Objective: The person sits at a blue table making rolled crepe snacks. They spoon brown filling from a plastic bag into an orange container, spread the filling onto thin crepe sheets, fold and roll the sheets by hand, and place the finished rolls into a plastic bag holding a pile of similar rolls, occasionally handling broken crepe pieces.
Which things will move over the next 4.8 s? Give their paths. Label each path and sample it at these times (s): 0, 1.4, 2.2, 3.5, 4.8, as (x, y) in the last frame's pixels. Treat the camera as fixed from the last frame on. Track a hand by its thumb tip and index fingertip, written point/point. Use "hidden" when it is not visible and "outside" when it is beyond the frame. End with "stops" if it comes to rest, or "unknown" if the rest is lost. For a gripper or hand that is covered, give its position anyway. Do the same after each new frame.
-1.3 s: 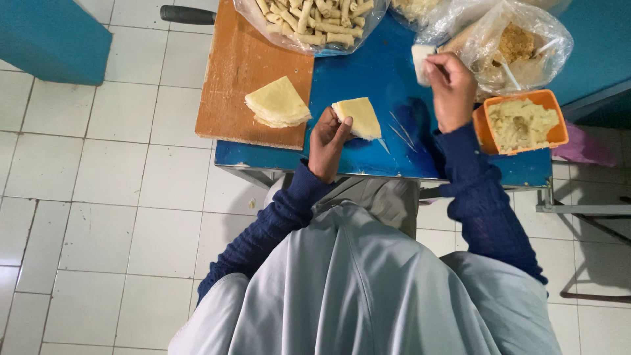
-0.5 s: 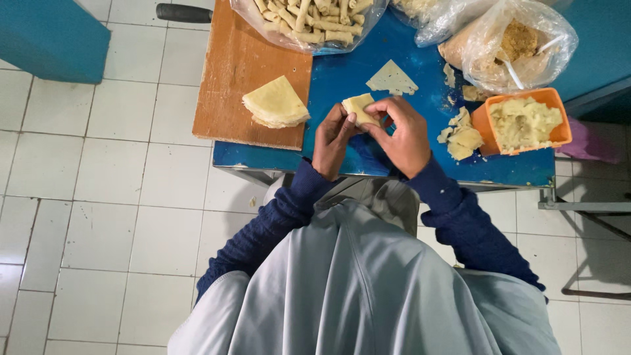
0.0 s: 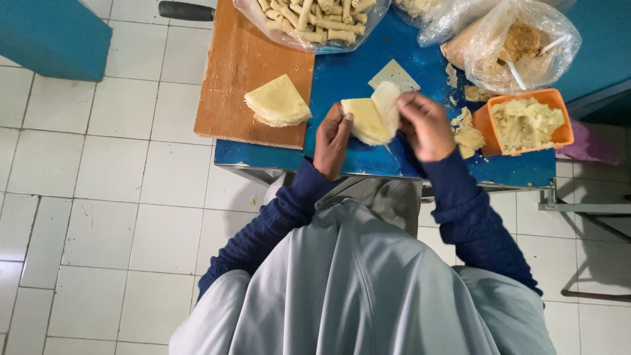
thin crepe sheet: (386, 105) (392, 84) (392, 84) hidden hidden
thin crepe sheet: hidden hidden (373, 120) (393, 87) hidden
left hand: (350, 114)/(359, 113) (365, 125)/(360, 118) (359, 122)/(357, 119) (350, 116)/(355, 120) (354, 119)/(350, 116)
right hand: (405, 102)/(402, 100) (372, 118)/(371, 115) (383, 117)/(380, 117) (368, 124)/(373, 110) (396, 108)/(394, 104)

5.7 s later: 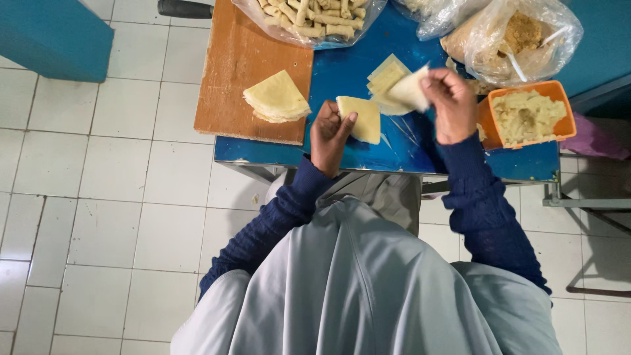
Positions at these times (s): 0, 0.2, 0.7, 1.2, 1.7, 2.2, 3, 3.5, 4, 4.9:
small stack of crepe sheets: (362, 118) (358, 116) (359, 113) (368, 112) (367, 121) (361, 119) (362, 113) (359, 119) (358, 120) (375, 122)
thin crepe sheet: (410, 90) (392, 92) (394, 98) (394, 98) (394, 98) (394, 98) hidden hidden hidden hidden
thin crepe sheet: hidden hidden hidden hidden hidden (424, 86) (398, 105) stops
torn crepe sheet: hidden hidden hidden hidden hidden hidden hidden (384, 112) (455, 120) (459, 110)
left hand: (354, 115)/(350, 113) (348, 111)/(346, 112) (345, 112)/(347, 114) (358, 119)/(358, 116) (363, 122)/(359, 118) (352, 114)/(350, 114) (354, 117)/(356, 116) (348, 115)/(350, 115) (343, 117)/(341, 118) (374, 128)/(370, 131)
right hand: (420, 84)/(421, 80) (408, 95)/(405, 92) (393, 118)/(390, 111) (373, 118)/(374, 115) (379, 121)/(377, 120) (429, 89)/(430, 87) (372, 125)/(377, 115) (394, 115)/(392, 113) (457, 111)/(459, 107) (371, 141)/(384, 127)

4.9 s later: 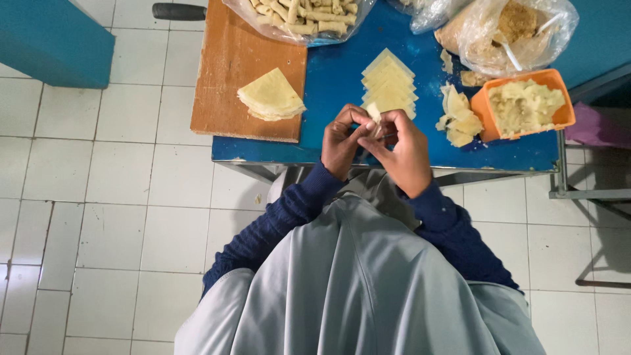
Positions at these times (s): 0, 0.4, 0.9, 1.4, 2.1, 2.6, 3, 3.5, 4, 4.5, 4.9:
small stack of crepe sheets: (373, 117) (360, 120) (347, 119) (354, 120) (383, 127) (391, 127) stops
thin crepe sheet: hidden (402, 114) (389, 110) (389, 113) hidden hidden hidden hidden hidden hidden hidden
left hand: (371, 124)/(368, 127) (339, 114)/(339, 116) (341, 117)/(325, 116) (348, 120)/(333, 98) (377, 129)/(370, 99) (383, 149)/(385, 132) (382, 149)/(383, 132) (380, 149)/(382, 132) (379, 149)/(382, 131) (380, 147)/(381, 127) (374, 144)/(373, 118)
right hand: (369, 137)/(381, 122) (419, 108)/(420, 107) (389, 128)/(383, 120) (393, 120)/(389, 117) (395, 119)/(402, 114) (437, 120)/(436, 111) (505, 154)/(524, 138) (492, 156)/(513, 138) (484, 146)/(503, 141) (461, 142)/(484, 129) (410, 127)/(391, 107)

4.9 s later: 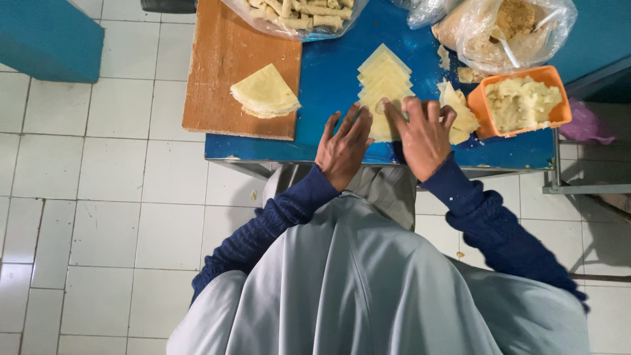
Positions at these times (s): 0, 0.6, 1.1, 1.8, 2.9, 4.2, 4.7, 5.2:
left hand: (370, 140)/(369, 114) (370, 133)/(369, 119) (379, 135)/(373, 119) (379, 118)/(375, 85) (381, 116)/(372, 84) (374, 107)/(369, 83) stops
right hand: (406, 123)/(387, 104) (408, 122)/(375, 103) (419, 104)/(393, 81) (411, 102)/(378, 86) (412, 78)/(384, 65) (495, 180)/(501, 127) (475, 146)/(465, 108) (406, 68)/(382, 46)

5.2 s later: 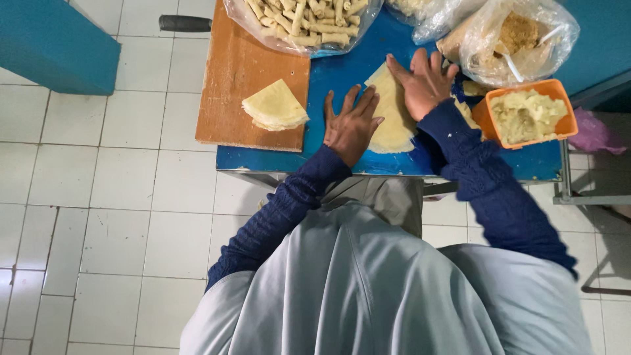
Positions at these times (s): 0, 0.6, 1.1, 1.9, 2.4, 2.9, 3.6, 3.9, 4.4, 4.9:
white plastic spoon: (513, 67) (513, 67) (515, 62) (528, 59) (414, 135) (406, 144) (508, 59) stops
left hand: (380, 121)/(376, 95) (379, 113)/(376, 94) (372, 138)/(361, 122) (369, 140)/(369, 125) (369, 142)/(368, 122) (376, 146)/(378, 127) (371, 137)/(377, 129) (371, 140)/(375, 130) (380, 158)/(382, 134) (383, 131)/(385, 129)
right hand: (412, 80)/(388, 60) (519, 62)/(519, 55) (532, 67)/(527, 66) (550, 73)/(546, 64) (439, 139)/(435, 133) (437, 156)/(427, 149) (499, 87)/(491, 79) (407, 151)/(416, 143) (400, 149)/(395, 136) (400, 135)/(398, 132)

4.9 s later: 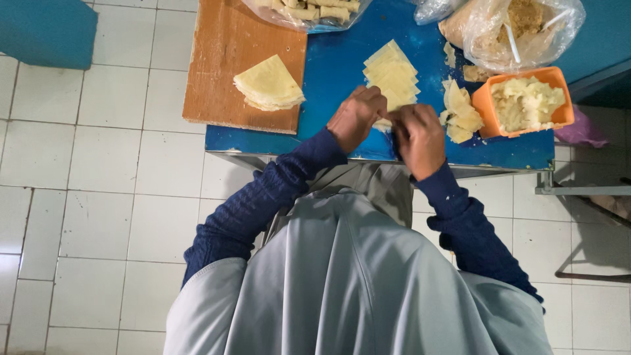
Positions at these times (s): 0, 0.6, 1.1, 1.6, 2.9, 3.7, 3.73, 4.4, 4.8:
small stack of crepe sheets: (384, 122) (382, 122) (384, 113) (384, 99) hidden hidden hidden hidden hidden
white plastic spoon: (513, 43) (513, 43) (513, 43) (513, 43) (534, 29) (511, 11) (508, 16) (512, 51) (527, 47)
left hand: (377, 116)/(380, 114) (379, 119)/(377, 114) (372, 128)/(379, 114) (381, 147)/(388, 120) (371, 123)/(363, 104) (367, 121)/(366, 111) (367, 122)/(366, 111) (364, 121)/(370, 110) (366, 121)/(371, 103)
right hand: (395, 121)/(393, 117) (391, 122)/(392, 116) (403, 123)/(389, 98) (391, 104)/(386, 64) (553, 33)/(561, 26) (532, 26)/(528, 20) (530, 32)/(525, 25) (530, 65)/(526, 58) (545, 69)/(541, 58)

